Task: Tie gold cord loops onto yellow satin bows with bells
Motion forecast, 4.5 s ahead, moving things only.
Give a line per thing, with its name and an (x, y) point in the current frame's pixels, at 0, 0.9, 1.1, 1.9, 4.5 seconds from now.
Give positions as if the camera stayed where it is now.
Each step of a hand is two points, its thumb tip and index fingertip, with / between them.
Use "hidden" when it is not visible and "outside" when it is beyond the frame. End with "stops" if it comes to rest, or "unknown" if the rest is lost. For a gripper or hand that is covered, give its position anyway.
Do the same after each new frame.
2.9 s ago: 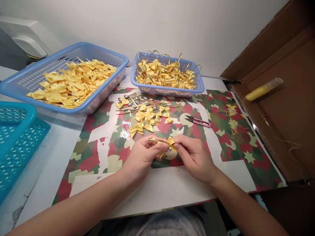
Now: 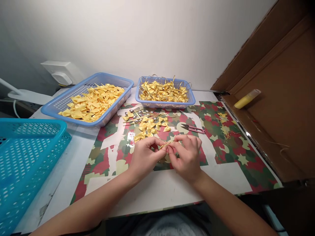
yellow satin bow with bell and gold cord: (167, 146) (165, 145) (165, 143) (166, 141) (174, 137)
left hand: (165, 148)/(164, 150) (164, 145)/(163, 146) (165, 144)/(161, 146) (164, 141)/(160, 147) (175, 139)/(171, 138)
right hand: (172, 145)/(169, 147) (170, 149)/(170, 155) (171, 150)/(169, 154) (227, 142)/(228, 141) (206, 132)/(206, 136)

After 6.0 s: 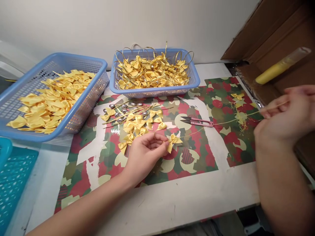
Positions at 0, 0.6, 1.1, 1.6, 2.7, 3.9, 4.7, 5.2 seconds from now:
sewing needle with yellow thread: hidden (180, 144) (180, 144) (179, 144) (177, 147) (174, 149) hidden hidden

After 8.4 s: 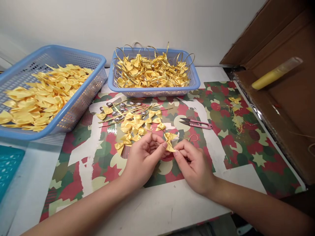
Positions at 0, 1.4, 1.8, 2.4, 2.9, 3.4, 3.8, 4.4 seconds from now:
left hand: (168, 143)/(164, 147) (168, 145)/(166, 150) (168, 144)/(165, 150) (167, 145)/(166, 147) (164, 145)/(164, 150) (164, 146)/(163, 150) (163, 146)/(163, 151) (169, 145)/(166, 147)

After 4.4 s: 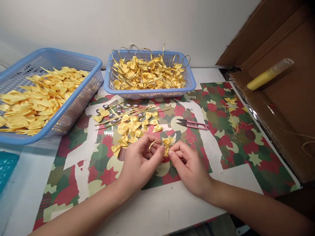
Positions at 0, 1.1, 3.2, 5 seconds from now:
yellow satin bow with bell and gold cord: (166, 145) (168, 143) (164, 139) (154, 141)
left hand: (165, 147)/(162, 149) (170, 148)/(167, 151) (153, 145)/(155, 151) (150, 146)/(142, 151)
right hand: (169, 152)/(171, 160) (171, 149)/(169, 152) outside/(287, 155) unknown

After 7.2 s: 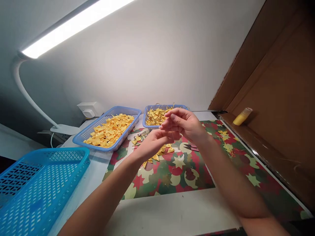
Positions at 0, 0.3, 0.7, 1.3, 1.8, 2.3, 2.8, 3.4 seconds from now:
yellow satin bow with bell and gold cord: (178, 173) (178, 176) hidden hidden hidden (185, 155) (182, 159) (182, 153)
sewing needle with yellow thread: hidden hidden hidden hidden hidden (196, 112) (193, 123) (190, 121)
left hand: (175, 137)/(178, 140) (172, 128)/(175, 143) (159, 121)/(162, 131) (163, 130)/(167, 142) (175, 142)/(181, 143) (183, 160)/(185, 159) (182, 162)/(181, 164) (178, 144)/(180, 142)
right hand: (170, 114)/(167, 118) (166, 121)/(165, 120) (164, 128)/(157, 130) (164, 131)/(163, 134) (182, 123)/(182, 125) (198, 113)/(198, 116) (194, 125)/(194, 127) (192, 123)/(191, 124)

